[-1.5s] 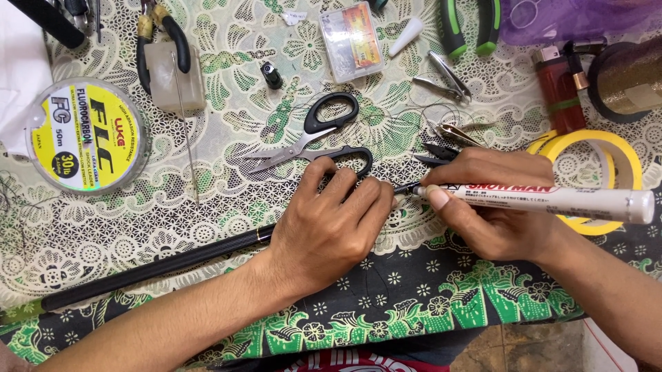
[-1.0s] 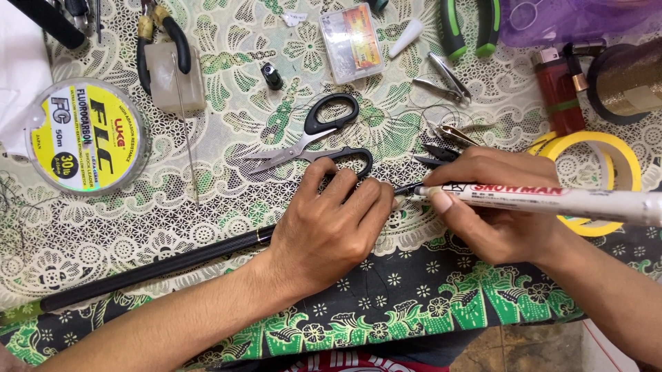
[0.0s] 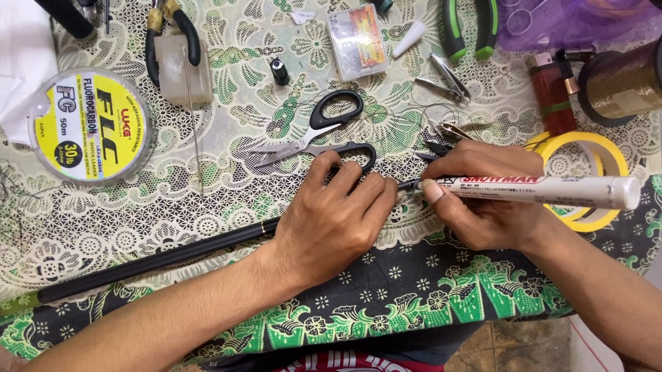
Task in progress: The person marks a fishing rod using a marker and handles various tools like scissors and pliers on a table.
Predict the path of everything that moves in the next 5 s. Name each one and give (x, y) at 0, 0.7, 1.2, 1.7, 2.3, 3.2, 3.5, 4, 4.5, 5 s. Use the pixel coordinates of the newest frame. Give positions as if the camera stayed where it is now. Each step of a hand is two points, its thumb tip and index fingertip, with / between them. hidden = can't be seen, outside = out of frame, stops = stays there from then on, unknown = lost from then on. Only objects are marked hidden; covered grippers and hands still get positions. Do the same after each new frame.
white Snowman marker: (529, 189) (529, 185) (532, 181) (531, 182) (530, 181) (520, 188) (520, 188) (522, 184) (561, 170) (513, 185)
right hand: (427, 180)/(427, 178) (426, 175)/(427, 176) (427, 172)/(430, 176) (426, 178)/(426, 178) (424, 179)/(427, 182) (421, 183)/(422, 183) (419, 181)/(420, 181) (420, 174)/(422, 174) (484, 149)/(479, 127) (446, 158)/(439, 142)

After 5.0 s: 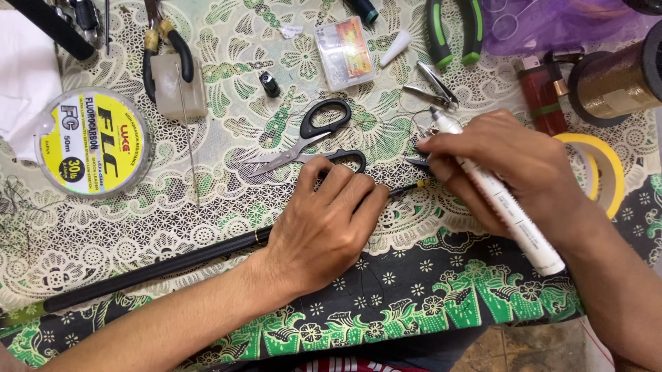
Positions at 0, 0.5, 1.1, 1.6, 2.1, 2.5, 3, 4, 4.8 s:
white Snowman marker: (495, 190) (469, 209) (461, 214) (451, 222) (441, 228) (442, 229) (465, 221) (529, 206) (521, 191)
left hand: (374, 187)/(376, 192) (372, 188)/(386, 182) (382, 204)/(383, 184) (380, 205)/(369, 199) (371, 211)/(367, 205) (367, 209)/(370, 208) (389, 202)/(380, 193) (384, 186)/(378, 193) (382, 189)/(386, 191)
right hand: (431, 165)/(421, 149) (427, 196)/(409, 170) (420, 194)/(398, 173) (398, 196)/(403, 184) (393, 201)/(392, 189) (398, 196)/(393, 190) (414, 186)/(412, 184) (430, 192)/(416, 165) (426, 183)/(428, 188)

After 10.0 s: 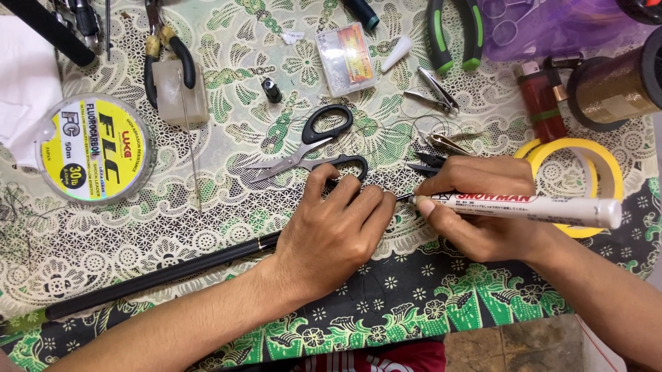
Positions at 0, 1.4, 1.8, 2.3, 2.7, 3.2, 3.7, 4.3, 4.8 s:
white Snowman marker: (515, 207) (523, 199) (518, 204) (520, 203) (521, 204) (526, 202) (525, 201) (524, 203) (532, 198)
right hand: (419, 192)/(423, 199) (426, 189)/(425, 194) (421, 191)/(419, 190) (424, 189)/(425, 194) (425, 189)/(422, 194) (427, 189)/(429, 197) (427, 188)/(430, 198) (428, 189)/(428, 199) (431, 187)/(432, 189)

